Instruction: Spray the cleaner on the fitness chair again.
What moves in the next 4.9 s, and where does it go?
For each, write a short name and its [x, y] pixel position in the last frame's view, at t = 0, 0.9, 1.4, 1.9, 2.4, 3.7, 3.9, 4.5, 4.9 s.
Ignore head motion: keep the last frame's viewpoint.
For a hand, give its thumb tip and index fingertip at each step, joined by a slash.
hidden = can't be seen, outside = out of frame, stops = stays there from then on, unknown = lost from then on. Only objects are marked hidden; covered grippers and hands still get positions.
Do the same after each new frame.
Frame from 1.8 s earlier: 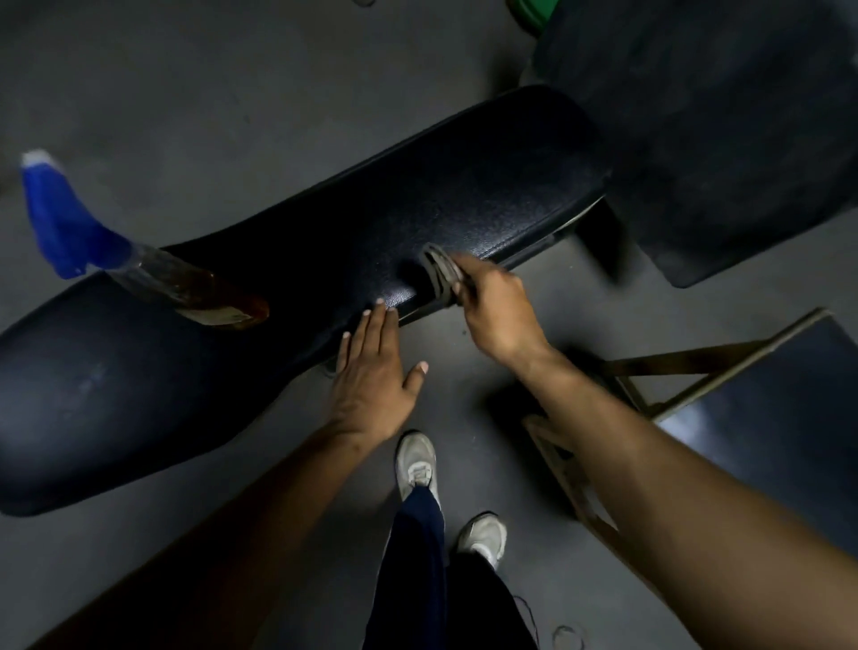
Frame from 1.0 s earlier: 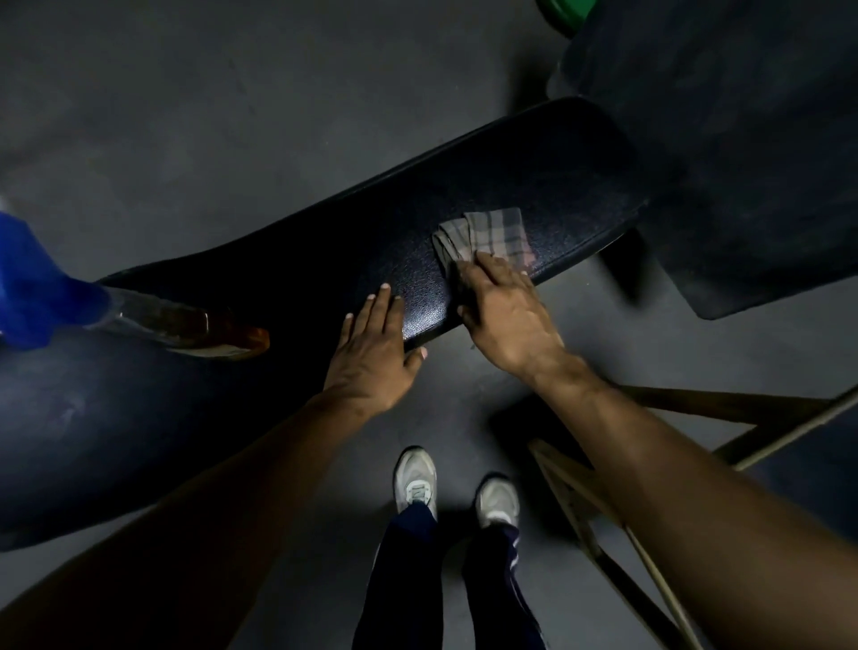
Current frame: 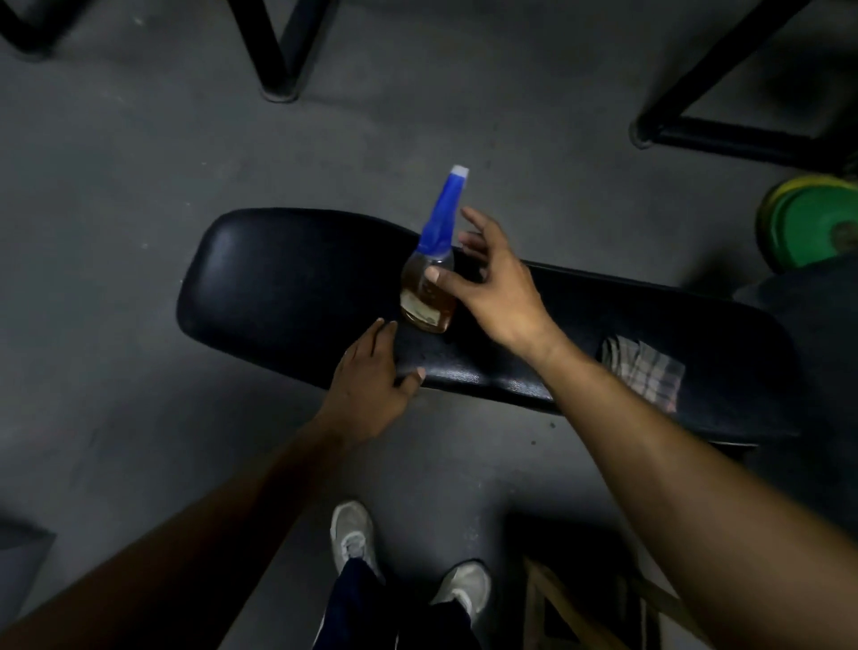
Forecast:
clear spray bottle with blue trigger head: [430, 268] [428, 428] [462, 483] [458, 505] [465, 496] [423, 400] [385, 391] [390, 459] [327, 434]
left hand: [421, 367]/[391, 317] [428, 467]/[430, 445] [442, 515]/[439, 488] [394, 423]/[382, 381] [370, 394]/[351, 340] [323, 378]/[311, 319] [320, 375]/[302, 317] [272, 362]/[231, 314] [247, 365]/[196, 321]
right hand: [428, 274]/[464, 213] [411, 395]/[421, 364] [444, 422]/[448, 407] [434, 455]/[438, 450] [440, 443]/[445, 434] [392, 355]/[399, 347] [348, 350]/[358, 342] [347, 415]/[365, 407] [284, 410]/[289, 399]

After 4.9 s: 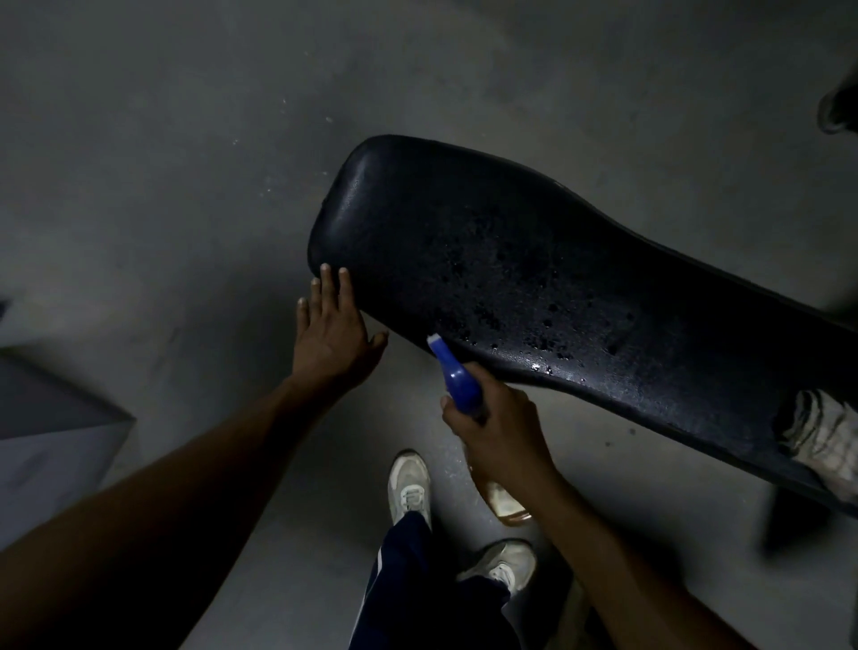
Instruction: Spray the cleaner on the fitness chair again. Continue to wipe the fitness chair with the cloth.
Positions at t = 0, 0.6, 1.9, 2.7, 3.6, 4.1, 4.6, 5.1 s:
clear spray bottle with blue trigger head: [483, 440] [479, 362] [525, 355] outside outside stops
gray checkered cloth: [824, 437] [824, 437] [824, 437] [824, 437] [824, 437] [818, 433] [753, 448] [620, 330]
left hand: [385, 329]/[338, 268] [367, 319]/[327, 254] [438, 305]/[420, 232] [751, 378]/[738, 298] [766, 392]/[753, 315] [712, 391]/[696, 319] [663, 383]/[646, 310] [507, 327]/[487, 258]
right hand: [441, 403]/[450, 393] [443, 307]/[451, 303] [499, 302]/[511, 278] outside outside [814, 457]/[848, 408] [784, 480]/[780, 440] [630, 359]/[645, 319]

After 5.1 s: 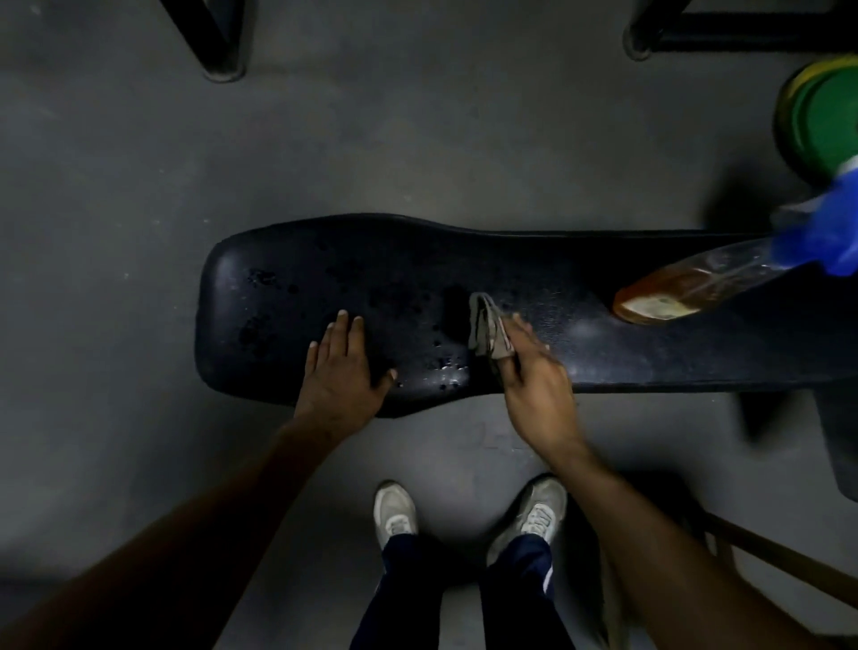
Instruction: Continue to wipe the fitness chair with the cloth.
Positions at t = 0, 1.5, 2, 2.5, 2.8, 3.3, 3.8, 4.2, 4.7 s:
gray checkered cloth: [489, 327] [401, 383] [363, 336] [484, 263] [362, 278] [404, 225] [349, 293] [278, 232] [279, 245]
left hand: [393, 366]/[352, 313] [314, 361]/[308, 313] [316, 362]/[305, 313] [331, 299]/[300, 257] [310, 279]/[274, 245] [312, 277]/[276, 243] [255, 276]/[235, 244] [213, 294]/[203, 251] [206, 300]/[191, 261]
right hand: [501, 352]/[500, 311] [401, 409]/[403, 363] [351, 362]/[354, 317] [470, 275]/[491, 243] [349, 306]/[347, 264] [389, 233]/[398, 202] [347, 316]/[334, 279] [262, 240]/[275, 211] [267, 259]/[276, 225]

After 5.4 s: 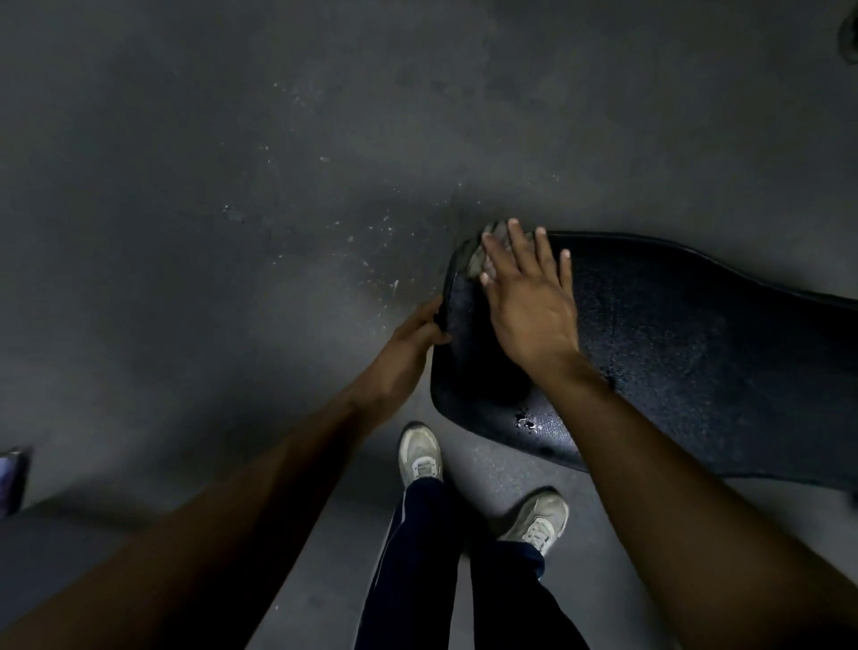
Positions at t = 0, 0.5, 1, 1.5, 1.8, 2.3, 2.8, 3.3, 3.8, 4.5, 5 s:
gray checkered cloth: [496, 256] [541, 365] [537, 386] [704, 438] [589, 449] [462, 373] [461, 311] [565, 427] [789, 442] [753, 442] outside
left hand: [448, 343]/[469, 311] [463, 322]/[480, 321] [488, 379]/[446, 343] [491, 382]/[442, 344] [477, 384]/[451, 348] [401, 344]/[424, 335] [390, 308]/[407, 312] [531, 381]/[518, 332] [648, 473]/[629, 397] [688, 460]/[640, 387] [824, 543]/[802, 451]
right hand: [489, 275]/[490, 233] [539, 399]/[535, 345] [521, 418]/[523, 363] [689, 460]/[712, 419] [567, 479]/[587, 431] [457, 394]/[446, 339] [441, 330]/[437, 284] [549, 456]/[558, 402] [782, 462]/[804, 423] [739, 456]/[744, 408] outside

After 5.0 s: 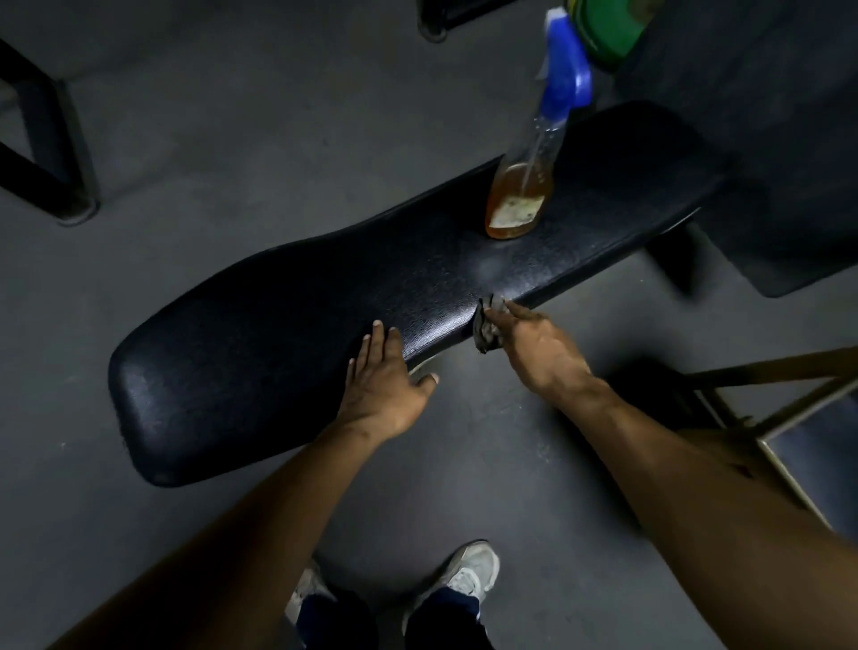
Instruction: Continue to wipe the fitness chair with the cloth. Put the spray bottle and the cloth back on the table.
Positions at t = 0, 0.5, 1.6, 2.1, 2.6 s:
clear spray bottle with blue trigger head: [535, 150] [535, 150] [680, 202] outside outside
gray checkered cloth: [492, 323] [580, 285] [791, 312] outside outside
left hand: [435, 370]/[388, 321] [505, 278]/[465, 219] [710, 226]/[687, 207] outside outside
right hand: [508, 334]/[486, 308] [588, 291]/[578, 269] [805, 310]/[796, 281] outside outside

